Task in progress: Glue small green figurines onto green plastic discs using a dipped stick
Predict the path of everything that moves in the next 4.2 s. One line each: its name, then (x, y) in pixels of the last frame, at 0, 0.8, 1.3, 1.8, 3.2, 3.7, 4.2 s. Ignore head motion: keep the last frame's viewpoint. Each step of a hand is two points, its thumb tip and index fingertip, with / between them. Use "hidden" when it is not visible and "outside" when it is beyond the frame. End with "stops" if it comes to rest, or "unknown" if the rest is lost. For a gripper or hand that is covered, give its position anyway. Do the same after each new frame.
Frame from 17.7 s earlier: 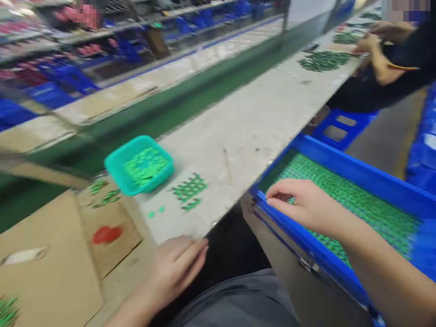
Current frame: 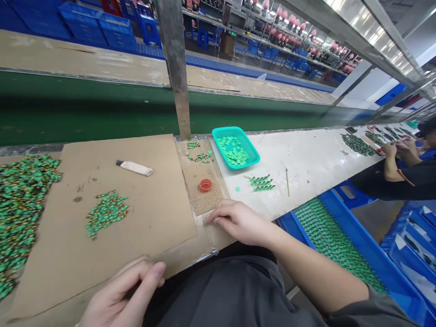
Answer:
thin wooden glue stick: (287, 183) (287, 183) (288, 178) (294, 182) (239, 176) (247, 175) (258, 228)
left hand: (170, 260)/(161, 280) (205, 230)/(189, 237) unknown
right hand: (218, 219)/(208, 224) (215, 220)/(220, 224) (287, 180)/(284, 186) (286, 169)/(289, 169) (203, 179)/(211, 187) (205, 178)/(213, 187) (216, 216)/(213, 221)

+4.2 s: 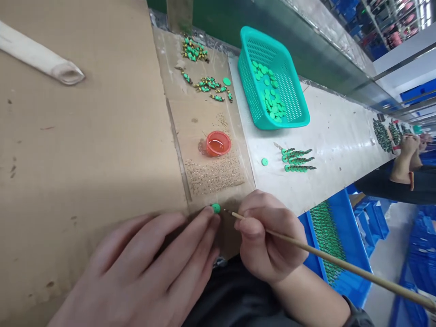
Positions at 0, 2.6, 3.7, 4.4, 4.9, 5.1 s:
thin wooden glue stick: (330, 259) (329, 203) (312, 223) (365, 208) (302, 323) (271, 321)
green plastic disc: (215, 208) (214, 210) (215, 209) (213, 207) (226, 228) (223, 222)
left hand: (195, 274)/(216, 244) (191, 270)/(210, 244) (194, 273)/(214, 247) (209, 245)/(223, 227) (220, 264)/(224, 253) (197, 319)/(213, 292)
right hand: (246, 225)/(238, 235) (242, 201)/(250, 220) (236, 217)/(246, 235) (326, 192)/(306, 203) (238, 237)/(227, 254) (229, 243)/(229, 249)

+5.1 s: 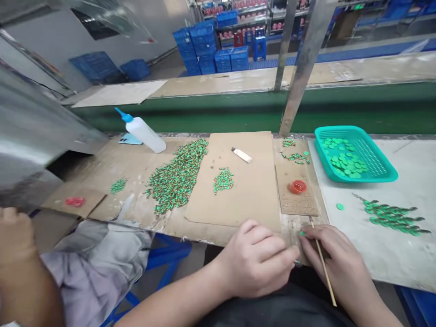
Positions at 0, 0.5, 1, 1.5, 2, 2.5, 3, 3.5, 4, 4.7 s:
thin wooden glue stick: (323, 262) (342, 268) (345, 263) (386, 272) (376, 252) (377, 232) (381, 234) (372, 244) (382, 253) (351, 242)
green plastic disc: (302, 233) (306, 233) (305, 231) (305, 228) (305, 226) (305, 226) (305, 226) (307, 226) (314, 231) hidden
small green and gold figurine: hidden hidden (272, 214) (324, 238) (315, 229) (311, 224) (315, 224) (317, 227) hidden hidden
left hand: (285, 256)/(293, 248) (201, 181)/(194, 179) (263, 215)/(265, 215) (318, 236)/(316, 229) (321, 227)/(299, 226) (308, 222)/(309, 224) (314, 226)/(313, 227) (321, 230)/(313, 228) (322, 229)/(312, 227) (316, 227)/(315, 228)
right hand: (304, 238)/(304, 240) (317, 237)/(317, 243) (306, 230)/(301, 229) (329, 238)/(329, 249) (371, 235)/(354, 223) (368, 230)/(374, 230) (373, 234)/(371, 232) (358, 244)/(356, 249) (349, 241)/(343, 249) (331, 236)/(317, 231)

